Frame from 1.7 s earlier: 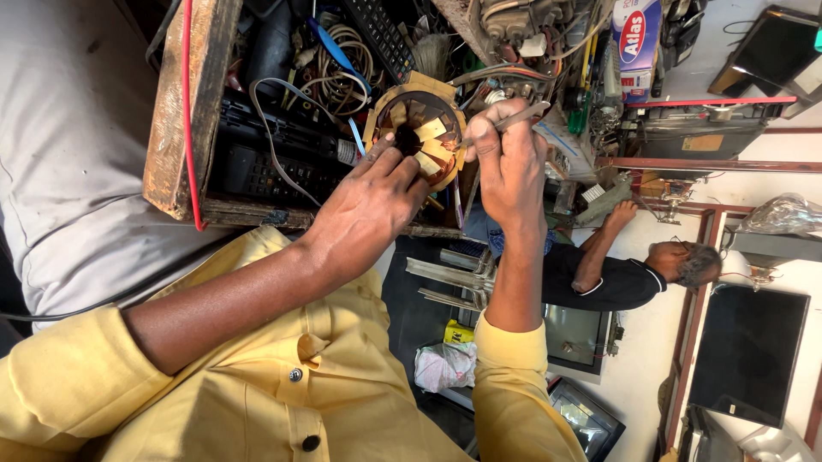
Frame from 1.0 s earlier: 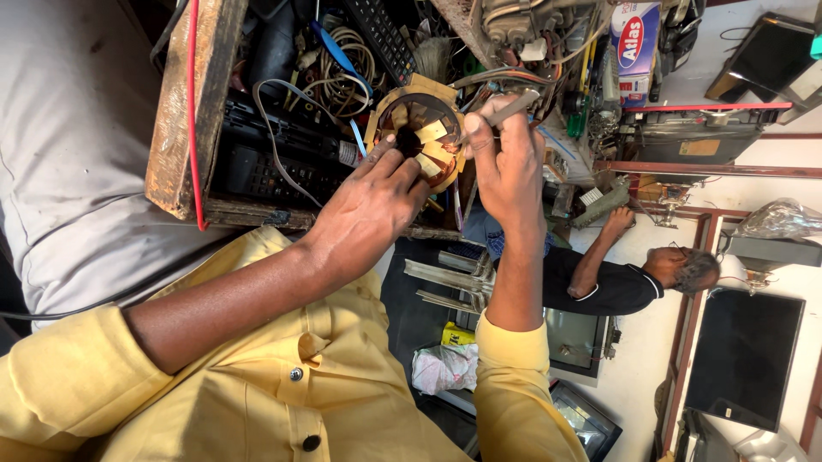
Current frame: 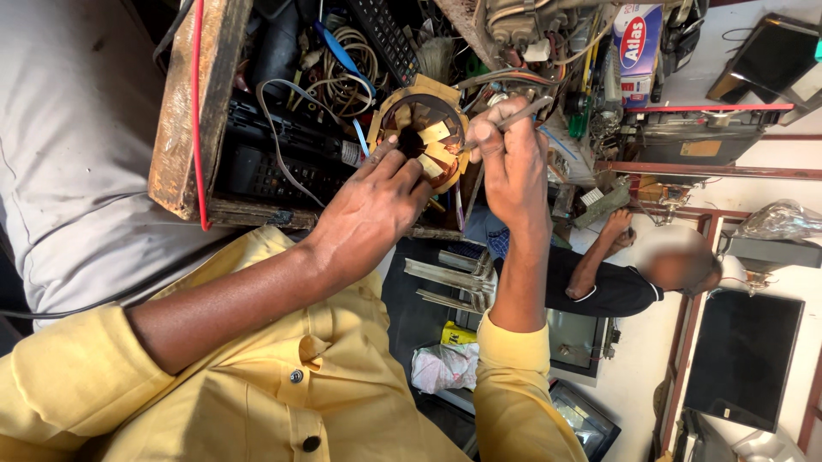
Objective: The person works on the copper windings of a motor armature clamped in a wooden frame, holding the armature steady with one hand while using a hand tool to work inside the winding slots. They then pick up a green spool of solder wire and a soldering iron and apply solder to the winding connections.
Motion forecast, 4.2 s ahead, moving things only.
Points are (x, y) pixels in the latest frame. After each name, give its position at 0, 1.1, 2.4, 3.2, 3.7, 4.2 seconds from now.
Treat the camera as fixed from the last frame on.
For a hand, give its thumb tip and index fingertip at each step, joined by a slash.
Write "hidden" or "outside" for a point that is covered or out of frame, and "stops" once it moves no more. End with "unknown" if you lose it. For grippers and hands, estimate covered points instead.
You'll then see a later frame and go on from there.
round copper-wound armature coil: (419, 135) (420, 135) (423, 134) (421, 133) (408, 123) (397, 127)
metal tweezers: (512, 119) (514, 132) (506, 144) (501, 163) (490, 156) (472, 166)
left hand: (403, 207)/(420, 185) (403, 206)/(420, 185) (408, 206)/(421, 188) (406, 205)/(424, 184) (439, 151)/(443, 141) (416, 134)/(412, 135)
right hand: (483, 120)/(485, 124) (490, 132)/(493, 136) (461, 147)/(469, 164) (463, 156)/(463, 157) (453, 152)/(447, 147) (438, 143)/(425, 145)

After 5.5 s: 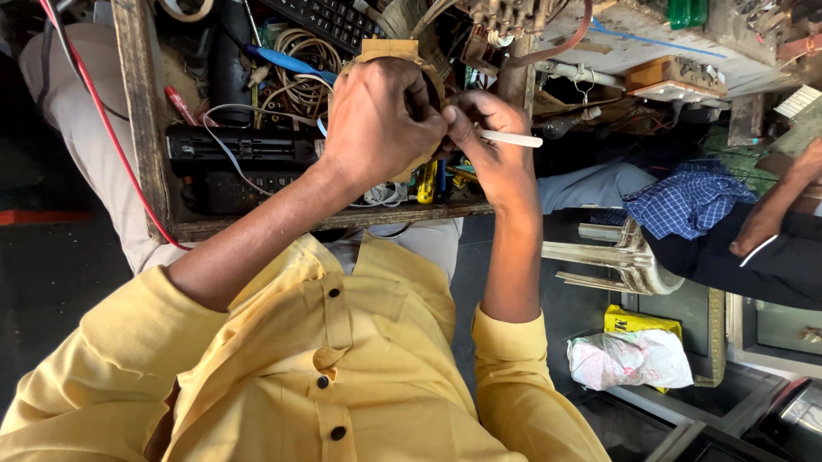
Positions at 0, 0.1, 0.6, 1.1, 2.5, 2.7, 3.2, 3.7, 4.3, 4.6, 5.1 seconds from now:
round copper-wound armature coil: (393, 109) (392, 109) (399, 109) (400, 109) (420, 115) (421, 121) (415, 119) (418, 112) (410, 117) (421, 119) (389, 120)
metal tweezers: (498, 136) (498, 135) (505, 134) (503, 135) (529, 144) (528, 146) (522, 146) (523, 144) (529, 141) (538, 121) (502, 110)
left hand: (444, 115)/(414, 122) (444, 115)/(416, 120) (419, 104)/(414, 103) (433, 112)/(418, 107) (409, 87)/(433, 69) (418, 96)/(447, 84) (431, 86)/(429, 77) (418, 110)/(418, 110) (436, 87)/(451, 78) (444, 71)/(465, 67) (412, 95)/(436, 78)
right hand: (445, 113)/(443, 116) (446, 114)/(444, 116) (455, 112)/(450, 117) (452, 112)/(449, 117) (474, 107)/(473, 110) (474, 110)/(476, 113) (468, 110)/(468, 113) (467, 110)/(468, 115) (476, 105)/(476, 115) (479, 103)/(480, 102) (448, 118)/(451, 111)

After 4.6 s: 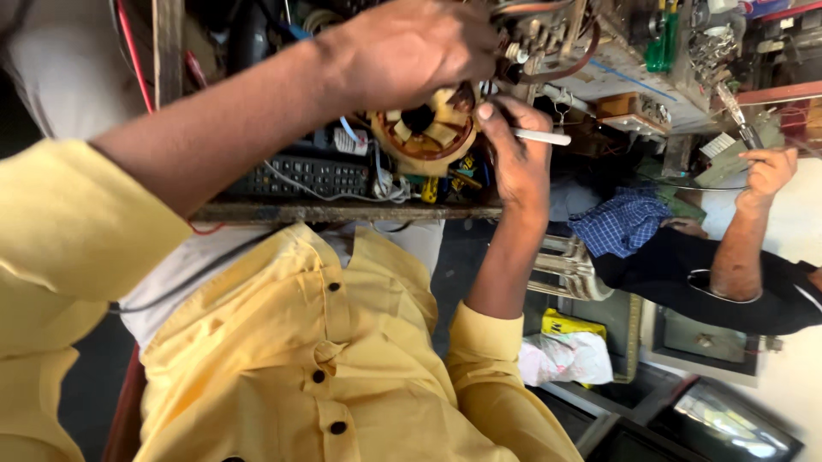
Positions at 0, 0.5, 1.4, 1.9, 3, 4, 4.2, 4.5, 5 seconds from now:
round copper-wound armature coil: (424, 118) (396, 115) (418, 119) (423, 128) (433, 112) (437, 109) stops
metal tweezers: (530, 135) (500, 120) (502, 136) (495, 144) (518, 153) (508, 150) (496, 144) (503, 146) (521, 142)
left hand: (458, 76)/(478, 75) (426, 94)/(452, 82) unknown
right hand: (480, 110)/(478, 109) (451, 121)/(452, 114) (463, 100)/(457, 100) (454, 105)/(453, 96) (486, 112)/(493, 98) (475, 116)/(488, 113) (465, 115)/(481, 114) (471, 111)/(483, 113) (486, 105)/(491, 111)

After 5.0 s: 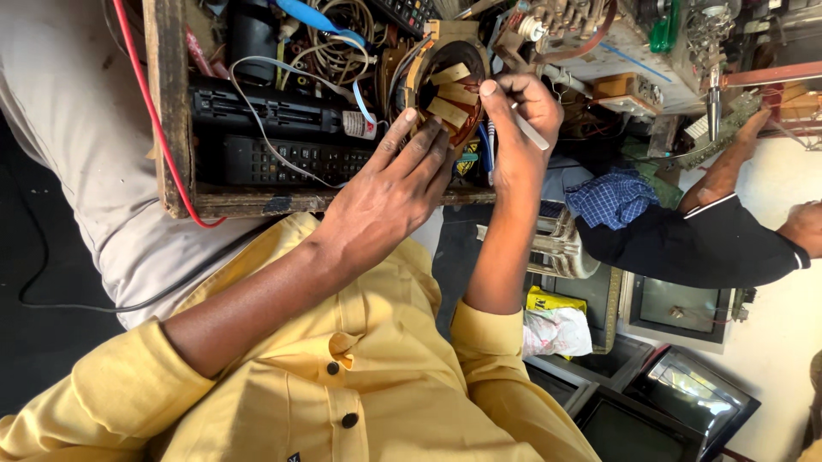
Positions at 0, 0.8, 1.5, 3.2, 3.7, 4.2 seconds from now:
round copper-wound armature coil: (442, 89) (436, 58) (427, 72) (442, 93) stops
metal tweezers: (523, 126) (506, 146) (497, 156) hidden hidden hidden
left hand: (415, 190)/(444, 147) (452, 108)/(451, 88) (404, 94)/(398, 93) (385, 147)/(393, 137) (385, 148)/(398, 138) (400, 200)/(418, 189)
right hand: (487, 86)/(492, 93) (480, 108)/(479, 105) (482, 131)/(493, 116) unknown

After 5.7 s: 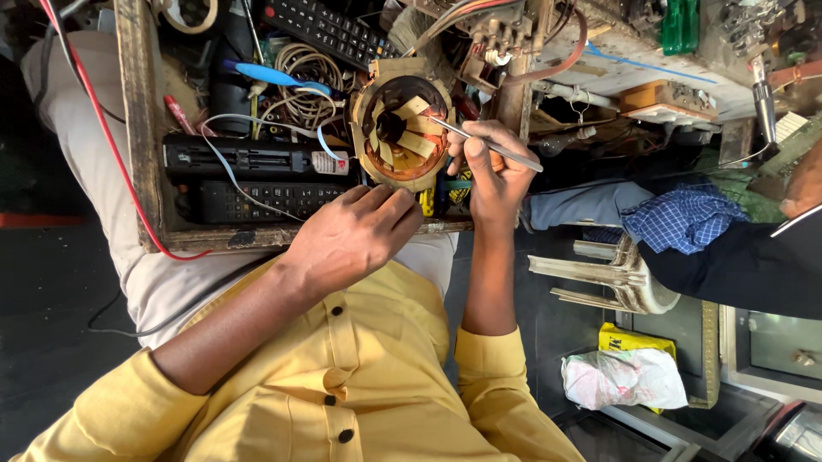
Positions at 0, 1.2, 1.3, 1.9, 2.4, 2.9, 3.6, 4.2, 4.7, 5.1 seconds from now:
left hand: (393, 234)/(403, 220) (393, 234)/(405, 220) (393, 234)/(405, 220) (393, 234)/(405, 220) (394, 227)/(429, 185) (395, 222)/(421, 178) stops
right hand: (472, 142)/(469, 127) (470, 142)/(469, 126) (469, 144)/(468, 128) (475, 143)/(473, 129) (492, 131)/(489, 126) (485, 130)/(485, 123) (490, 130)/(488, 123) (483, 136)/(485, 128) stops

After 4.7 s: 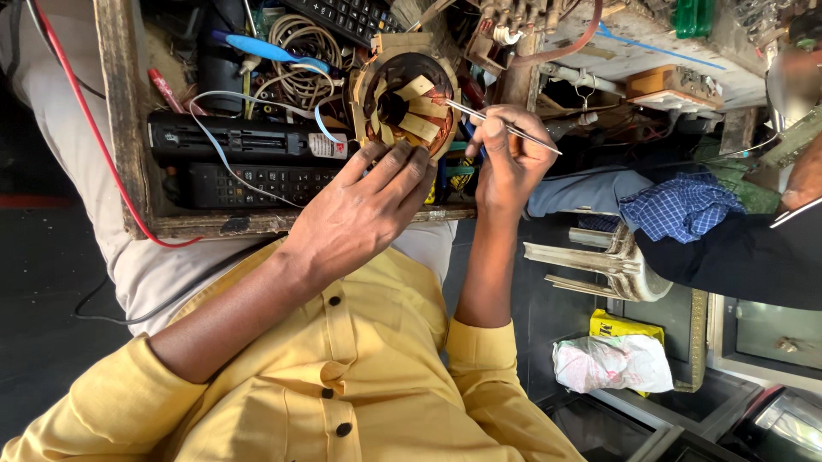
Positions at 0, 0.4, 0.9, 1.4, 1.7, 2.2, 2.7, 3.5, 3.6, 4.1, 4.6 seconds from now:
metal tweezers: (503, 127) (500, 127) (501, 125) (497, 127) (491, 129) (484, 128) (483, 128) (485, 131) (483, 131) (476, 131) (476, 134)
right hand: (491, 123)/(493, 114) (486, 123)/(488, 116) (488, 121)/(487, 112) (485, 128)/(488, 116) (473, 130)/(479, 116) (466, 130)/(475, 115) (463, 130)/(471, 114) (468, 131)/(475, 116) (465, 130)/(474, 115) (454, 131)/(464, 114) (454, 134)/(464, 125)

